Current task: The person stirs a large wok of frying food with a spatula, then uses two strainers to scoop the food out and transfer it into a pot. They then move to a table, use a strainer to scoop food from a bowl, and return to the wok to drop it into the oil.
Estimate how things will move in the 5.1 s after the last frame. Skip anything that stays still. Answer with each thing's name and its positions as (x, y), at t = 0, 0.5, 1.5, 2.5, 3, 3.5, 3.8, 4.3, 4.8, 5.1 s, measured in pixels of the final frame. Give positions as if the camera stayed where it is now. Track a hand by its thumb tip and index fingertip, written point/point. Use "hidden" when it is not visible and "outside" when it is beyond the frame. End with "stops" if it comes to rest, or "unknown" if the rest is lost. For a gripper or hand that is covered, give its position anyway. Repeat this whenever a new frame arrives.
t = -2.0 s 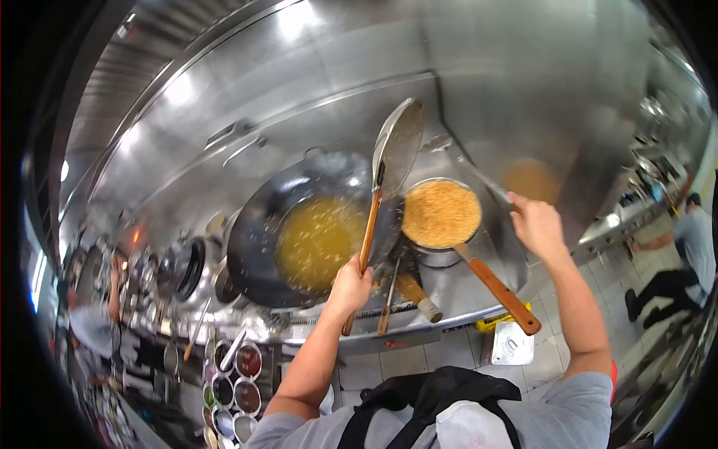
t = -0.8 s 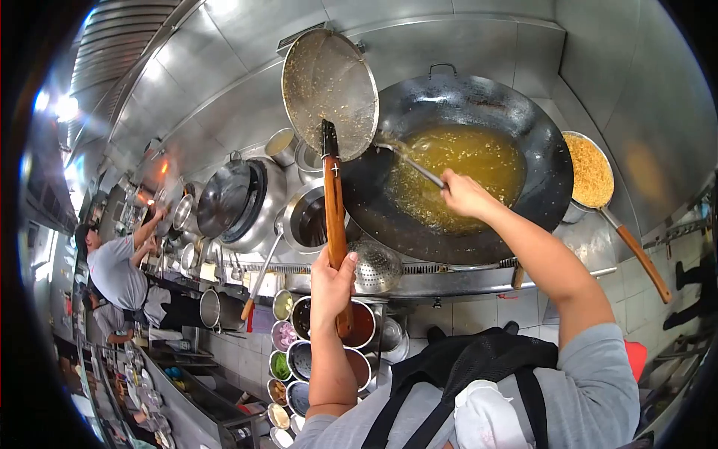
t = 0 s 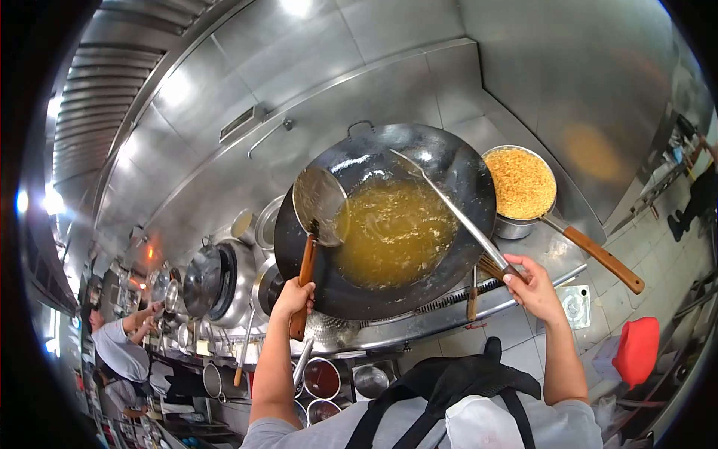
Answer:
fine mesh strainer with wooden handle: (313, 230) (418, 214) (321, 198) (413, 251) (410, 189) (368, 176) (325, 203) (337, 240) (389, 226) (416, 221)
long metal wok spatula: (454, 211) (507, 201) (493, 199) (509, 202) (508, 192) (492, 185) (498, 190) (510, 201) (518, 206) (522, 209)
left hand: (315, 281)/(312, 285) (397, 264)/(402, 264) (321, 260)/(323, 256) (383, 296)/(394, 300) (401, 216)/(412, 220) (361, 205)/(375, 208) (321, 252)/(326, 256) (327, 288)/(326, 292) (377, 269)/(380, 272) (395, 265)/(402, 267)
right hand: (506, 276)/(504, 256) (555, 269)/(551, 250) (540, 283)/(540, 259) (553, 275)/(551, 257) (557, 280)/(556, 259) (538, 274)/(537, 252) (543, 280)/(543, 260) (547, 291)/(550, 269) (553, 295)/(554, 274) (554, 294)/(556, 274)

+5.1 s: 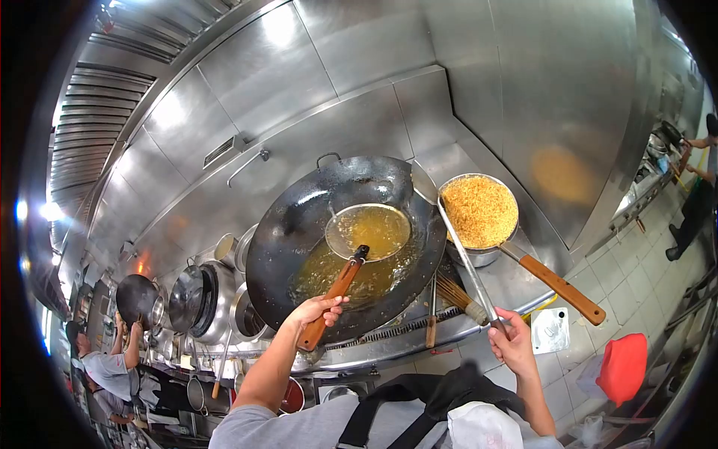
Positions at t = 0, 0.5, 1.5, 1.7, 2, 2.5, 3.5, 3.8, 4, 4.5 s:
fine mesh strainer with wooden handle: (360, 255) (351, 249) (270, 288) (303, 296) (349, 284) (361, 227) (284, 249) (266, 277) (269, 289) (337, 267)
long metal wok spatula: (458, 244) (443, 239) (442, 248) (442, 245) (448, 239) (464, 239) (417, 251) (421, 257) (429, 259) (452, 263)
left hand: (339, 295)/(347, 297) (335, 297)/(348, 295) (265, 336)/(262, 339) (283, 344)/(284, 345) (320, 328)/(328, 331) (358, 258)/(365, 263) (283, 308)/(292, 304) (263, 337)/(266, 334) (264, 342)/(262, 341) (323, 304)/(323, 307)
right hand: (491, 329)/(495, 308) (485, 335)/(490, 311) (478, 338)/(484, 314) (480, 332)/(486, 309) (490, 330)/(494, 309) (499, 327)/(504, 306) (459, 325)/(463, 303) (462, 332)/(467, 309) (468, 336)/(473, 313) (485, 348)/(490, 326)

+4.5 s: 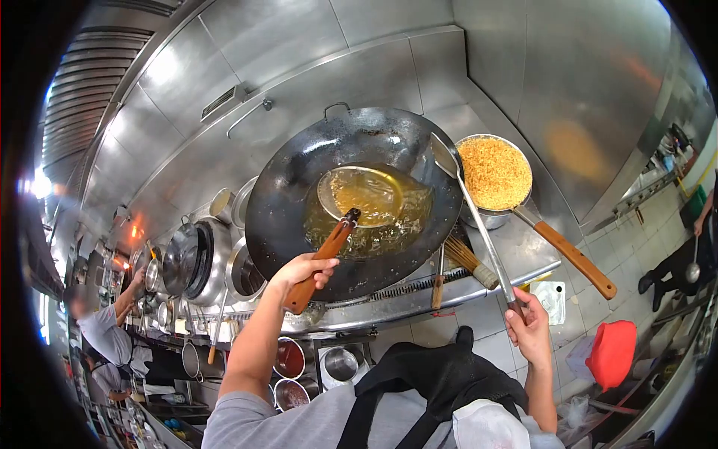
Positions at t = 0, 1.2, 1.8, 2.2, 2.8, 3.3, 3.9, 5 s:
fine mesh strainer with wooden handle: (351, 218) (318, 219) (295, 226) (286, 234) (314, 225) (452, 146) (496, 136) (499, 143)
long metal wok spatula: (478, 219) (385, 227) (376, 192) (376, 209) (442, 197) (595, 161) (565, 134) (565, 136)
left hand: (335, 258)/(334, 261) (310, 286)/(322, 279) (297, 301)/(303, 293) (290, 310)/(298, 300) (311, 301)/(319, 291) (447, 246)/(441, 236) (496, 221)/(490, 223) (502, 229)/(496, 230)
right hand: (508, 311)/(513, 288) (449, 305)/(445, 281) (435, 306)/(441, 272) (428, 268)/(428, 237) (467, 279)/(475, 249) (625, 242)/(629, 213) (595, 176)/(588, 158) (596, 175)/(588, 157)

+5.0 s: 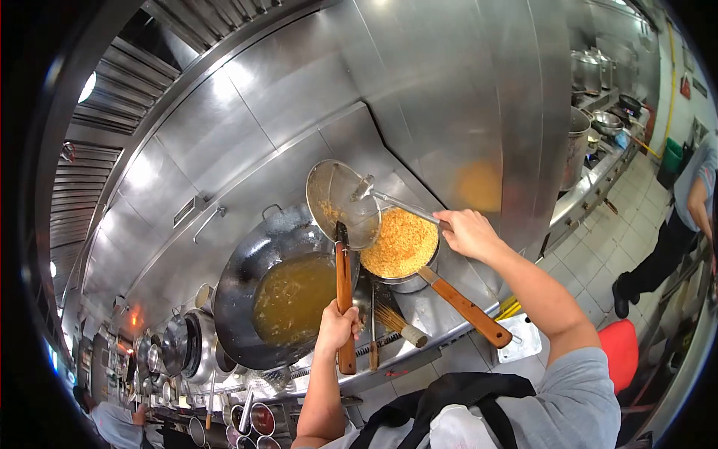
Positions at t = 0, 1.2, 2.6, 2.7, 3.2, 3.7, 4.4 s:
fine mesh strainer with wooden handle: (341, 235) (344, 233) (200, 298) (191, 331) (224, 366) stops
long metal wok spatula: (402, 205) (423, 210) (320, 227) (298, 253) (216, 366) (279, 370) (292, 373)
left hand: (358, 305)/(354, 306) (357, 315)/(350, 311) (208, 362)/(209, 352) (204, 376)/(205, 371) (216, 398)/(222, 397) (225, 442)/(218, 439) outside
right hand: (451, 229)/(439, 213) (470, 238)/(461, 220) (372, 290)/(374, 270) (338, 319)/(340, 296) (241, 404)/(241, 387) (301, 396)/(296, 379) (366, 411)/(363, 408)

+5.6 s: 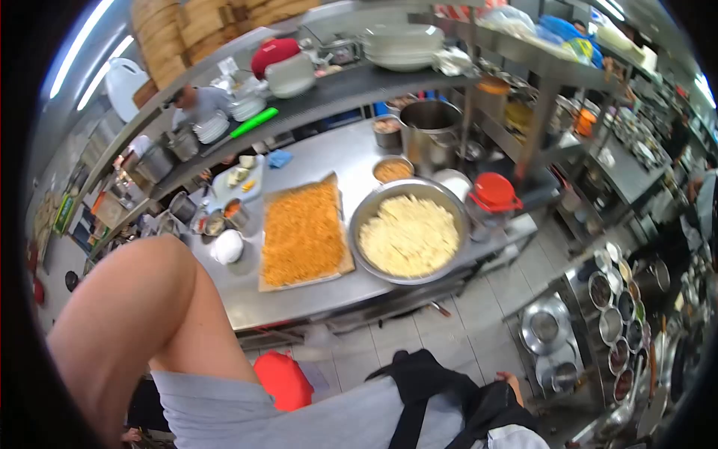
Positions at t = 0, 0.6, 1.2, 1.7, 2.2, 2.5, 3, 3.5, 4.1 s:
right hand: (490, 375)/(491, 370) (467, 272)/(459, 278) (455, 247)/(457, 254) (488, 336)/(491, 341) (451, 418)/(446, 422) (460, 435)/(455, 437) outside (588, 444)/(592, 448) outside

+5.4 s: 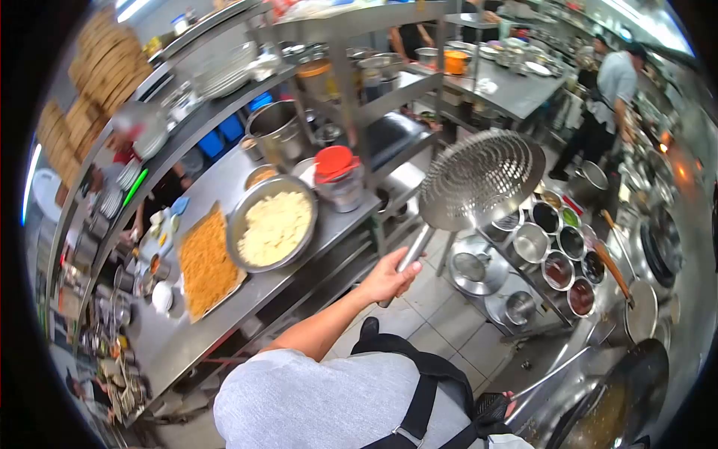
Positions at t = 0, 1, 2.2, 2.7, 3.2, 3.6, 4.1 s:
long metal wok spatula: (555, 368) (345, 193) (291, 185) (303, 224) (292, 245) (276, 242) (256, 220)
perforated steel strainer with metal handle: (466, 193) (247, 213) (255, 225) (255, 229) (256, 229) (252, 226) (230, 225)
left hand: (424, 264)/(425, 258) (226, 251)/(222, 253) (237, 260)/(232, 263) (250, 261)/(246, 264) (256, 257)/(252, 259) (247, 252)/(241, 255) (220, 254)/(215, 257)
right hand: (509, 390)/(511, 389) (309, 241)/(312, 252) (296, 242)/(304, 251) (307, 278)/(312, 256) (280, 296)/(292, 278) (281, 297)/(286, 271) (268, 274)/(268, 246)

